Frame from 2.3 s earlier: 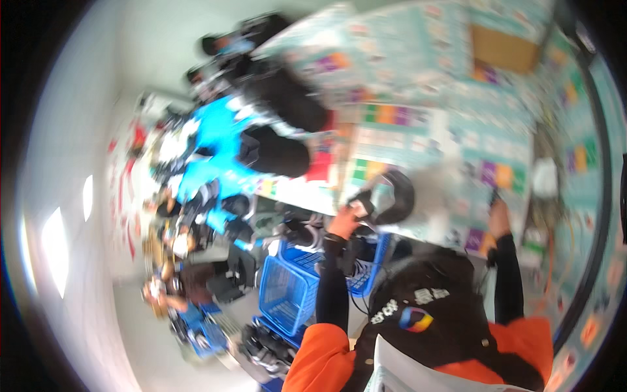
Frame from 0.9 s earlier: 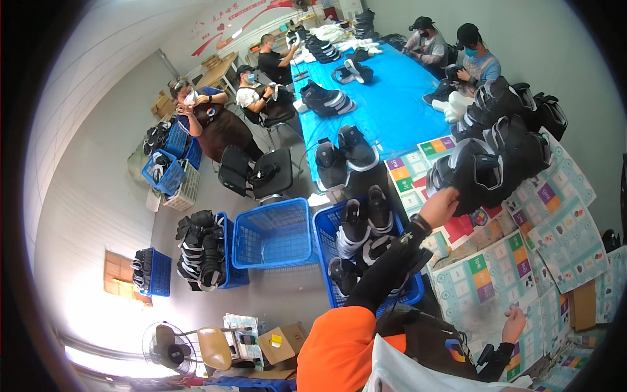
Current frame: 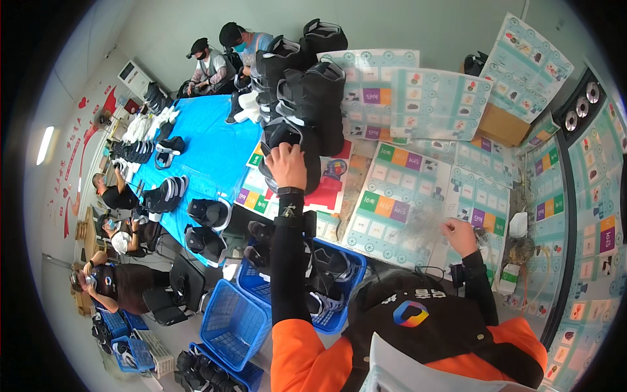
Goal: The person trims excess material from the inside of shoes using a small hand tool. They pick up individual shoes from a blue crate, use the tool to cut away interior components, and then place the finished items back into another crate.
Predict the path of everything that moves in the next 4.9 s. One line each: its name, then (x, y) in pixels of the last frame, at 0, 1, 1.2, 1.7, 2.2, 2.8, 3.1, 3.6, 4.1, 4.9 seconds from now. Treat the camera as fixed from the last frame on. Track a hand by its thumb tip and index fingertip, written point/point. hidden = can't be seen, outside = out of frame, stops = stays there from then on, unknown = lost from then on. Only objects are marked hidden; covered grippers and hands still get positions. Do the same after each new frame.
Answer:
stack of black shoe uppers: (292, 154) (284, 173) (281, 183) (280, 187) (273, 191) (277, 220) (288, 211) (309, 180) (265, 134) (293, 160)
black shoe upper with pale lining: hidden hidden hidden hidden hidden hidden hidden (372, 170) (458, 198) (427, 204)
left hand: (302, 154)/(297, 150) (290, 192)/(283, 187) (287, 203)/(280, 199) (282, 221)/(273, 217) (293, 243)/(279, 237) (270, 254)/(260, 253) (279, 243)/(264, 245) (275, 219)/(259, 224) (276, 135)/(267, 130) (413, 233)/(397, 189)
right hand: (443, 226)/(446, 228) (292, 353)/(233, 363) (369, 364)/(353, 369) (371, 367)/(348, 356) (304, 346)/(282, 339) (374, 338)/(361, 341) (331, 220)/(334, 222) (407, 177)/(405, 178) (476, 186)/(478, 194) (449, 201)/(446, 204)

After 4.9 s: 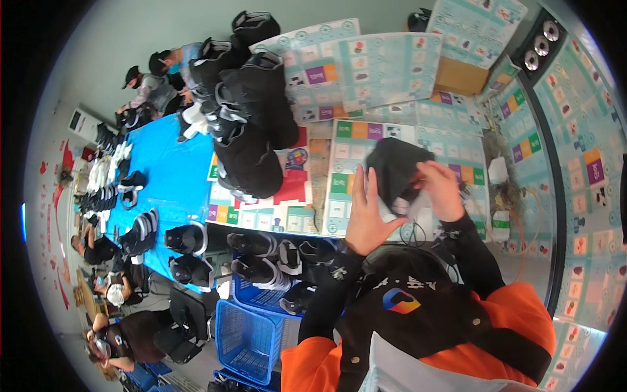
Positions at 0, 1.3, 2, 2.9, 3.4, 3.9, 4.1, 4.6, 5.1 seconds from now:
black shoe upper with pale lining: (400, 173) (384, 207) (386, 189) (405, 194) stops
left hand: (392, 208)/(363, 166) (346, 195)/(351, 201) (373, 194)/(377, 188) (392, 177)/(386, 176) (388, 179)/(382, 177) (385, 179)/(378, 177) (387, 179)/(379, 177) stops
right hand: (423, 165)/(420, 169) (398, 180)/(396, 184) (429, 183)/(428, 178) (438, 272)/(443, 275) (456, 214)/(463, 204) (460, 201)/(457, 195) (460, 205)/(454, 199) (458, 216)/(453, 213) (457, 211)/(452, 207)

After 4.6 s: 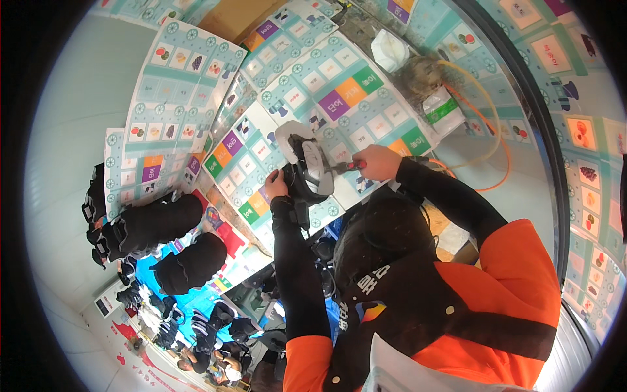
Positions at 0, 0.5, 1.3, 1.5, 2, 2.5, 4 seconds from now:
black shoe upper with pale lining: (305, 163) (307, 162) (295, 159) (292, 157) (291, 159) (293, 162) (296, 167)
spray gun tool with hoses: (351, 166) (343, 156) (353, 148) (338, 159) (333, 163) (336, 155) (333, 153)
left hand: (281, 168)/(276, 169) (282, 166)/(280, 166) (271, 166)/(267, 170) (268, 168)/(266, 171) (269, 172)/(267, 178) (270, 172)/(260, 164) (264, 157)/(268, 163)
right hand: (364, 166)/(359, 163) (358, 162)/(351, 158) (364, 162)/(363, 153) (353, 163)/(347, 159) (345, 168)/(339, 163) (347, 165)/(343, 160) (341, 160)/(340, 155)

